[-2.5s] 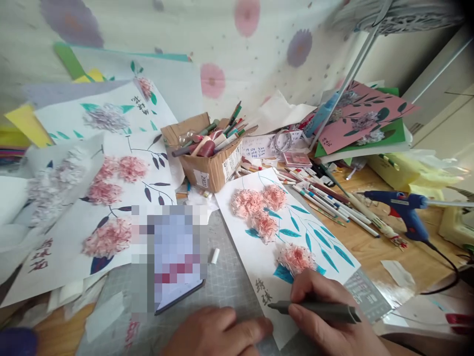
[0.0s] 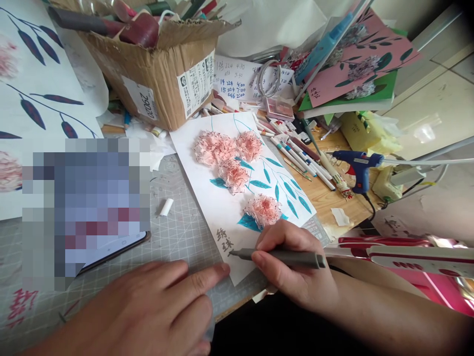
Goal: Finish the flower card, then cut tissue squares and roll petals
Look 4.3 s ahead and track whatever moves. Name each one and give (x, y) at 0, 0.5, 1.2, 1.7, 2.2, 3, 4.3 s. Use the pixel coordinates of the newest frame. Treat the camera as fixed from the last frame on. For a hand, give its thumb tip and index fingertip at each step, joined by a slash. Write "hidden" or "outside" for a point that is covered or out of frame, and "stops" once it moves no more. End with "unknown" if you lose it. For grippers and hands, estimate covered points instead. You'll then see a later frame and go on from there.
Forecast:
gray marker pen: (280, 257) (282, 264) (283, 265) (283, 258) (267, 251) (288, 248) (388, 261)
gray pen cap: (210, 330) (209, 331) (209, 330) hidden hidden (213, 345) hidden
right hand: (253, 255)/(267, 261) (256, 262)/(271, 270) (257, 260)/(270, 270) (262, 254)/(273, 265) (275, 287)/(255, 274) (274, 254)/(265, 244) (379, 253)/(333, 239)

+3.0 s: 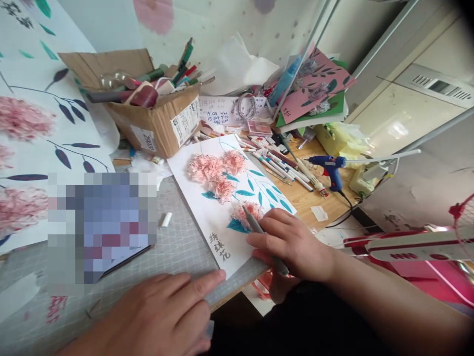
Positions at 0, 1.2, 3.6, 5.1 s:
gray marker pen: (265, 240) (310, 230) (282, 174) hidden
white card with pink flowers and teal leaves: (230, 200) (230, 200) (227, 197) (314, 120)
right hand: (257, 248)/(249, 241) (306, 226)/(282, 222) (279, 187)/(276, 194) (413, 127)/(393, 134)

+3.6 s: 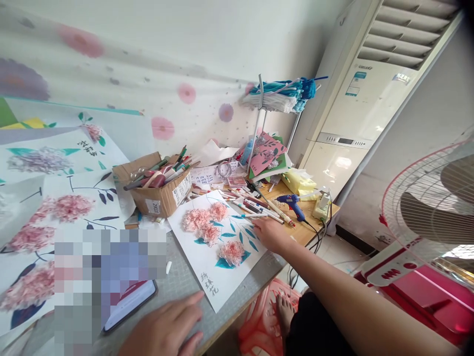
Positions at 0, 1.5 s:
white card with pink flowers and teal leaves: (218, 242) (263, 179)
right hand: (255, 226)/(255, 232) (297, 183)/(296, 185)

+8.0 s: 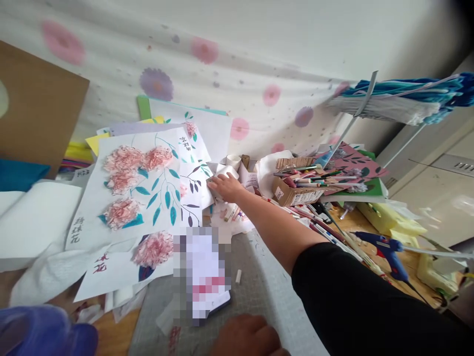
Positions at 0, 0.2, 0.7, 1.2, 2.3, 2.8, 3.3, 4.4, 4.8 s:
thick white tissue roll: (222, 176) (229, 174) (290, 196) (224, 189) (230, 189) stops
thin white tissue roll with loose end: (48, 272) (48, 272) (48, 272) (48, 272) (112, 263) (371, 270) outside (290, 303) (268, 264)
left hand: outside outside/(283, 355) (273, 354)/(278, 351) outside outside outside/(286, 290) (348, 319)/(343, 320) (301, 284)/(284, 265) (263, 238)/(252, 229)
right hand: (222, 195)/(208, 184) (231, 187)/(222, 168) (302, 215)/(316, 183) (228, 200)/(220, 187) (164, 250)/(139, 244) (431, 256)/(444, 241) outside (351, 304)/(330, 273) (342, 299)/(343, 297)

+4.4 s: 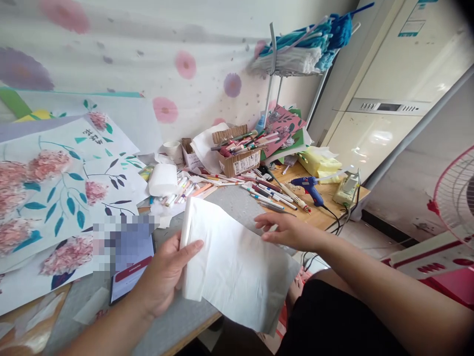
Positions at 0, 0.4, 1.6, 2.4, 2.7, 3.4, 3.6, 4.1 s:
thin white tissue roll with loose end: (207, 255) (185, 231) (191, 227) (192, 237) (154, 208) (153, 227) (143, 230) (125, 230)
white tissue square: hidden hidden hidden hidden (320, 291) (263, 228) stops
left hand: (206, 236)/(206, 227) (168, 210)/(171, 206) (169, 213)/(168, 209) (171, 213)/(172, 206) (141, 203)/(142, 199) (156, 222)/(155, 200) (141, 218)/(138, 196) (116, 207)/(126, 191)
right hand: (261, 238)/(254, 221) (255, 237)/(259, 235) (272, 298)/(278, 285) (279, 311)/(277, 294) (310, 273)/(308, 270) (223, 236)/(221, 214) (203, 289)/(203, 259) (199, 281)/(204, 283)

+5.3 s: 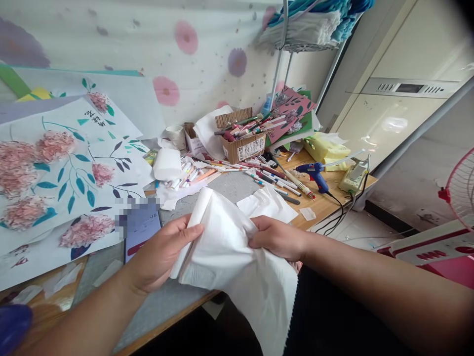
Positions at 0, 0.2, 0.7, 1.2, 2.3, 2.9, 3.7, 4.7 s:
thin white tissue roll with loose end: (211, 242) (214, 245) (212, 250) (196, 225) (227, 221) (227, 222) (203, 228) (221, 243)
white tissue square: hidden hidden hidden (253, 223) hidden hidden hidden (252, 194)
left hand: (208, 224)/(215, 217) (215, 235)/(216, 229) (207, 219)/(199, 227) (199, 210)/(197, 202) (207, 224)/(207, 205) (203, 213)/(203, 205) (175, 200)/(176, 196) (201, 219)/(213, 205)

